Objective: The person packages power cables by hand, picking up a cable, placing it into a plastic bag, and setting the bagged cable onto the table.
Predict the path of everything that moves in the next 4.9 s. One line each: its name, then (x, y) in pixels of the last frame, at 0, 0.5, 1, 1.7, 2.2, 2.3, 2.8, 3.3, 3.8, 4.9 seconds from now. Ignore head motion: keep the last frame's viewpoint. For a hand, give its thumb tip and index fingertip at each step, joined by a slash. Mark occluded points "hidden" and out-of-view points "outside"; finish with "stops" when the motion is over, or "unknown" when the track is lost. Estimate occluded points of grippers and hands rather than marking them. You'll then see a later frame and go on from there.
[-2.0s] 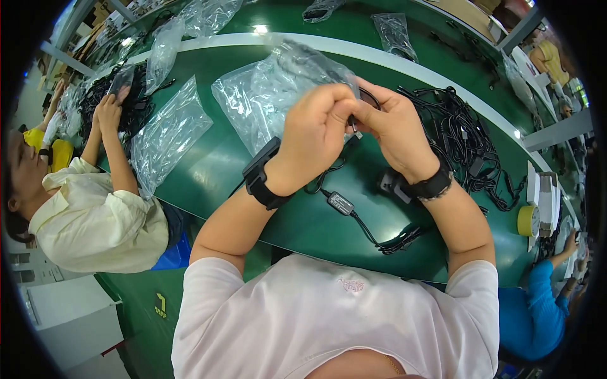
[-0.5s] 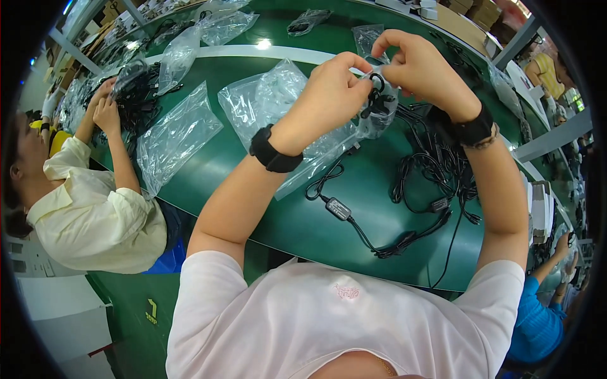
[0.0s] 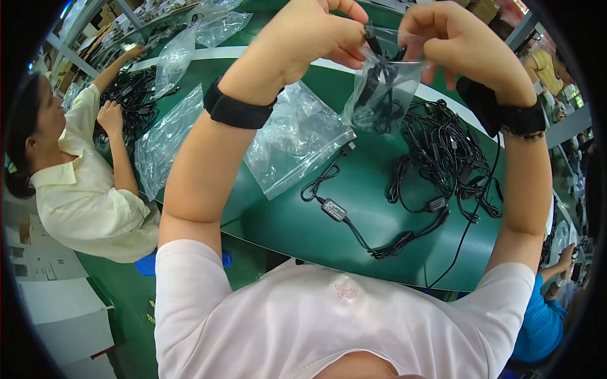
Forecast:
black power cable: (381, 87) (407, 1) (340, 28) stops
clear plastic bag: (381, 97) outside (341, 20) stops
black power cable: (430, 57) (430, 57) (401, 40) (371, 33) (375, 124) (380, 132) (346, 153) (380, 126) (327, 94) (383, 106)
left hand: (376, 25)/(363, 30) (295, 102)/(296, 92) (280, 102)/(280, 95) (327, 124)/(306, 130) (249, 58)/(275, 54) (263, 58)/(282, 55) (261, 27)/(289, 28) (379, 170)/(378, 133) (355, 86)/(359, 99) (290, 160)/(308, 147)
right hand: (431, 54)/(421, 58) outside (412, 53)/(414, 44) (509, 28)/(483, 6) (492, 79)/(467, 66) (465, 84)/(444, 73) (381, 148)/(367, 133) (397, 153)/(385, 136) (358, 111)/(356, 75) (394, 88)/(375, 83)

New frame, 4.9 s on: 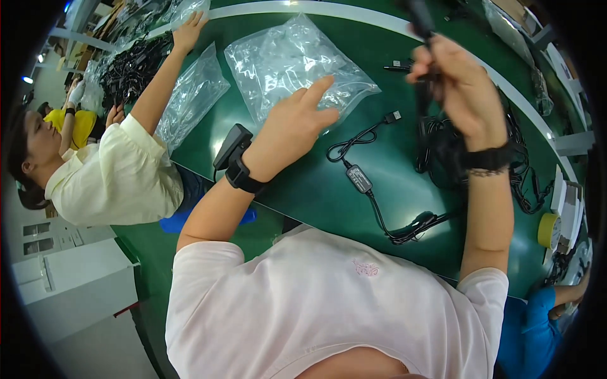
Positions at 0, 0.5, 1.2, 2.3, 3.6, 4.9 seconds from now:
black power cable: (425, 62) (387, 75) (425, 31) (409, 40) (389, 63) (384, 67)
clear plastic bag: hidden (318, 79) (295, 20) (358, 60) (331, 46) (347, 36)
left hand: (312, 118)/(334, 105) (325, 107)/(327, 101) outside (332, 49)/(327, 50) (358, 66)/(355, 60) (376, 93)/(383, 87)
right hand: (439, 44)/(415, 36) (396, 60)/(373, 53) (440, 38)/(406, 21) (417, 52)/(399, 27) (402, 76)/(387, 68) (393, 81)/(383, 75)

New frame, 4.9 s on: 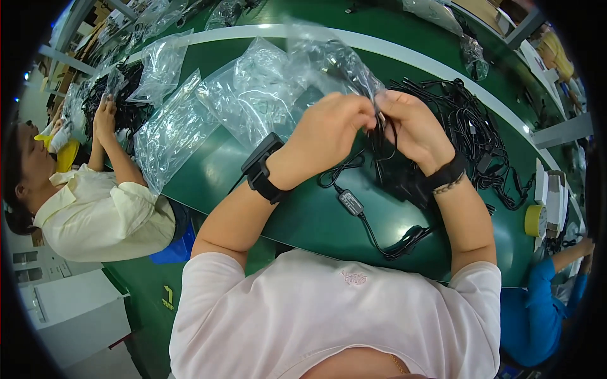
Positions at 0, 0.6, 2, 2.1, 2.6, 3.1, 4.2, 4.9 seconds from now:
black power cable: (365, 93) (393, 79) (316, 99) (309, 98) (313, 95) (319, 102) (330, 82) (323, 64)
clear plastic bag: (330, 64) (339, 43) (299, 77) (296, 88) (303, 84) (304, 94) (334, 75) (323, 77)
left hand: (360, 119)/(366, 113) (365, 87)/(366, 82) (336, 84)/(337, 87) (323, 76)/(325, 78) (330, 83)/(324, 86) (345, 101)/(335, 94) (333, 81)/(319, 73) (318, 75)/(306, 56)
right hand: (374, 105)/(364, 100) (418, 64)/(378, 35) (363, 73)/(349, 61) (368, 60)/(359, 49) (373, 69)/(365, 60) (397, 42)/(392, 37) (359, 100)/(353, 89) (401, 59)/(383, 33)

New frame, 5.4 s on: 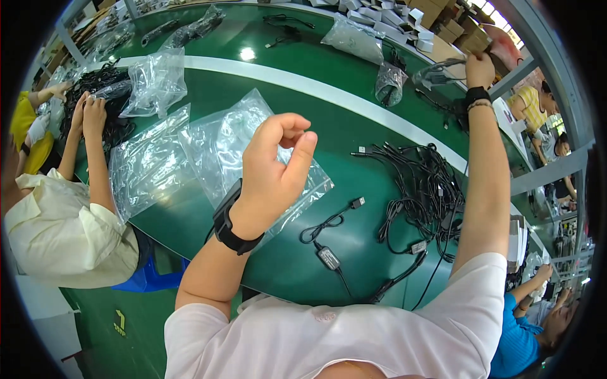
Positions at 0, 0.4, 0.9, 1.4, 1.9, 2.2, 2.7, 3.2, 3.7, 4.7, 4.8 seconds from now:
black power cable: (440, 73) (414, 86) (413, 92) stops
clear plastic bag: (437, 74) (414, 84) (414, 90) stops
black power cable: (441, 104) (441, 104) (466, 108) (554, 140) (520, 179) (487, 173) (365, 144) (299, 130) (408, 162) (379, 178) (414, 198)
left hand: (311, 136)/(304, 126) (312, 143)/(310, 136) (310, 146)/(314, 141) (331, 143)/(329, 126) (262, 109)/(246, 70) (380, 167)/(368, 112) (354, 78)/(368, 79) (233, 34)/(259, 80) (408, 156)/(399, 155) (353, 186)/(341, 162) (332, 157)/(317, 131)
right hand: (472, 54)/(471, 51) (422, 94)/(422, 88) (467, 117)/(471, 116) (526, 87)/(530, 77) (458, 104)/(462, 74) (441, 119)/(448, 90) (376, 157)/(382, 119) (341, 176)/(335, 155) (419, 129)/(416, 114) (388, 168)/(388, 134) (406, 148)/(414, 118)

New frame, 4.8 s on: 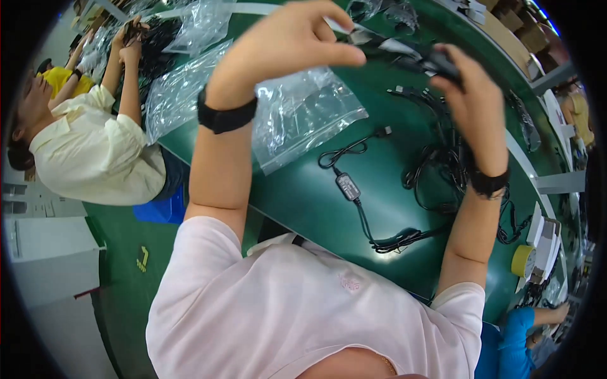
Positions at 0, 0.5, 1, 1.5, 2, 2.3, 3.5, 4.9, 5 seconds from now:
black power cable: (422, 59) (398, 68) (359, 98) (385, 91) (505, 57) (486, 35) (355, 37) (358, 54) (353, 50)
clear plastic bag: hidden hidden hidden (322, 89) (337, 26) (364, 96) (334, 34) (341, 48) (337, 40)
stack of clear plastic bags: (299, 109) (293, 87) (351, 82) (336, 76) (351, 77) stops
left hand: (356, 64)/(343, 42) (291, 135)/(295, 114) (298, 112)/(302, 97) (318, 125)/(317, 122) outside (345, 20)/(332, 21) (332, 38)/(320, 30) (387, 97)/(393, 90) (389, 101)/(396, 95)
right hand: (440, 76)/(446, 43) (402, 79)/(389, 74) (364, 95)/(351, 110) (378, 82)/(365, 92) (444, 60)/(412, 57) (442, 53)/(412, 54) (407, 82)/(412, 61) (380, 99)/(386, 97) (390, 93)/(392, 94)

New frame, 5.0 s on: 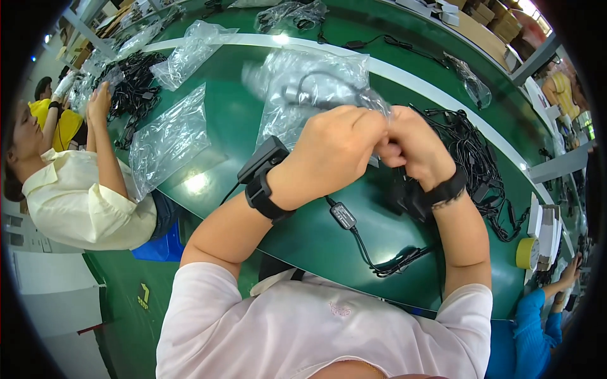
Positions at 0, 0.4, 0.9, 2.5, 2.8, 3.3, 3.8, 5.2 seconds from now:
black power cable: (337, 97) (363, 71) (387, 101) (493, 78) (474, 50) (430, 45) stops
clear plastic bag: (318, 87) (351, 75) (365, 85) (492, 78) (471, 46) (430, 44) stops
black power cable: (384, 40) (384, 40) (384, 40) (384, 40) (384, 40) (320, 12) outside (365, 62)
left hand: (374, 131)/(381, 124) (373, 124)/(374, 120) (370, 111)/(364, 111) (346, 88)/(336, 74) (327, 81)/(325, 72) (316, 75)/(315, 68) (364, 86)/(382, 106) (390, 165)/(388, 143)
right hand: (374, 120)/(376, 121) (382, 101)/(374, 68) (414, 123)/(387, 78) (503, 44)/(502, 43) (479, 63)/(479, 62) (376, 40)/(377, 29) unknown

